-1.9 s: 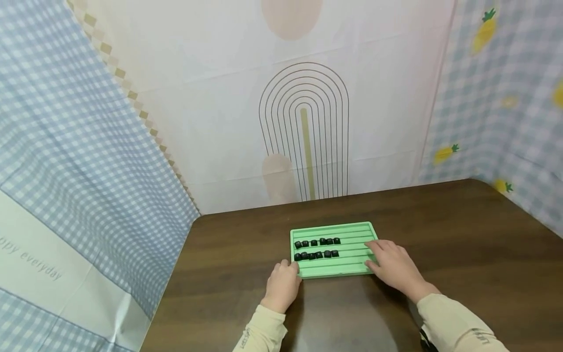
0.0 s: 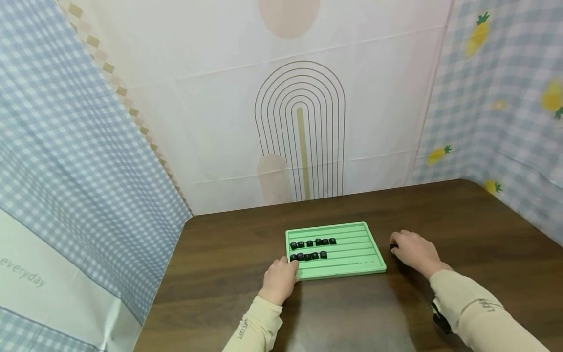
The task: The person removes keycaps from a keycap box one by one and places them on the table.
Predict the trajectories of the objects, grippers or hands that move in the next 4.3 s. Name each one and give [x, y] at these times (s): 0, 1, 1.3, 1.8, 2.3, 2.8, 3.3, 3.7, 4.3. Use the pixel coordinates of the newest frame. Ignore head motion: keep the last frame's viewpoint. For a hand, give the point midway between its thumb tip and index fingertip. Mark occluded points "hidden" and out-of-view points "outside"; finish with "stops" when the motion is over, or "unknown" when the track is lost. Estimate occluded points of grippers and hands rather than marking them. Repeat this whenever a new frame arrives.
black keycap: [323, 254] [323, 254] [323, 254] [323, 254] [323, 254] [341, 240] [403, 246] [402, 253] hidden
right hand: [391, 248] [377, 244] [353, 247] [324, 254] [324, 254] [342, 242] [401, 248] [403, 254] [395, 242]

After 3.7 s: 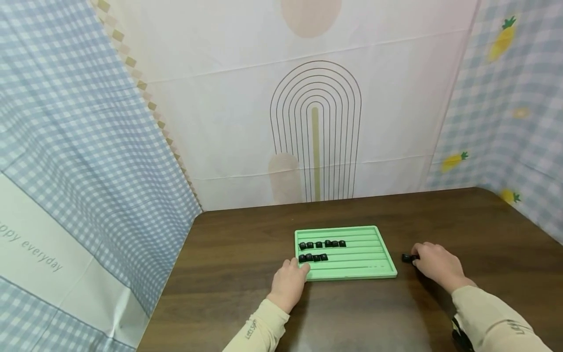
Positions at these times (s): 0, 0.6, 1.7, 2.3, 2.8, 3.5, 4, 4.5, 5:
black keycap: [324, 257] [324, 257] [324, 256] [323, 256] [350, 241] [425, 259] stops
right hand: [415, 260] [407, 247] [326, 256] [325, 256] [350, 242] [426, 260] [424, 258] [378, 241] [327, 255]

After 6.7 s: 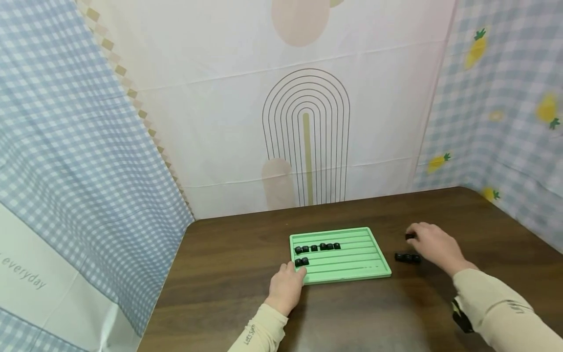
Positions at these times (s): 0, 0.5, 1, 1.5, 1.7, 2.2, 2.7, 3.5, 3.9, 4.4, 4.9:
black keycap: [410, 236] [427, 258] stops
black keycap: [305, 261] [305, 261] [305, 261] [305, 261] [305, 261] [305, 261] [306, 259] [325, 241] [383, 231] [438, 259] [437, 258]
right hand: [406, 240] [427, 260] [425, 260] [399, 247] [376, 247] [322, 254] [307, 259] [325, 244] [382, 232] [437, 259] [434, 255]

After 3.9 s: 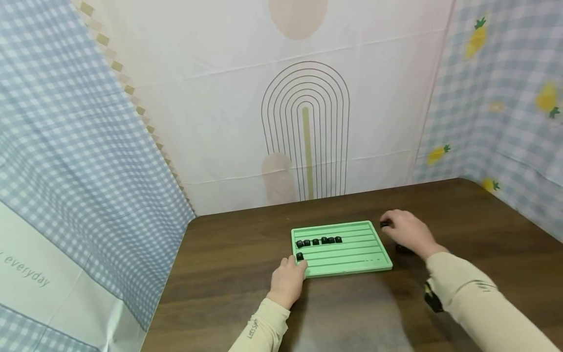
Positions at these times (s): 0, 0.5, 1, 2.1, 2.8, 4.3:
black keycap: [384, 224] [439, 251] stops
black keycap: [300, 256] [300, 256] [300, 256] [300, 256] [301, 255] [393, 244]
right hand: [383, 225] [438, 251] [435, 247] [329, 248] [302, 255] [392, 245]

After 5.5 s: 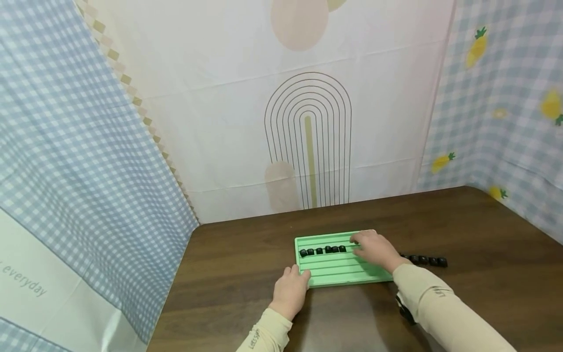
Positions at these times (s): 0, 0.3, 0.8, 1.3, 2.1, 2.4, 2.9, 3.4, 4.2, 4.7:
black keycap: [342, 248] [342, 247] [341, 246] [345, 244] [400, 263] [400, 264] hidden hidden [398, 266] [398, 266]
black keycap: [335, 249] [335, 249] [335, 249] [335, 249] [335, 249] [335, 249] [335, 249] [335, 249] [333, 247] [361, 238]
right hand: [353, 247] [341, 249] [342, 248] [347, 246] [399, 264] [402, 265] [393, 256] [348, 248] [334, 249] [360, 242]

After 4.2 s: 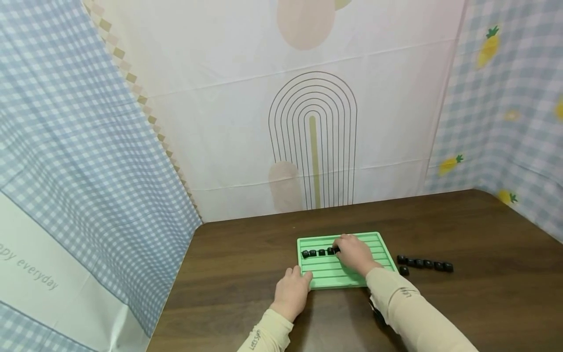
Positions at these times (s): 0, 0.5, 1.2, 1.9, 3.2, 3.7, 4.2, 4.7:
black keycap: [336, 249] [364, 240] [414, 269] hidden [412, 272] stops
black keycap: [330, 250] [330, 250] [330, 250] [330, 250] [329, 251] [344, 243] [410, 254] [424, 271]
right hand: [337, 251] [364, 244] [412, 273] [401, 259] [330, 252] [346, 245] [408, 256] [424, 273]

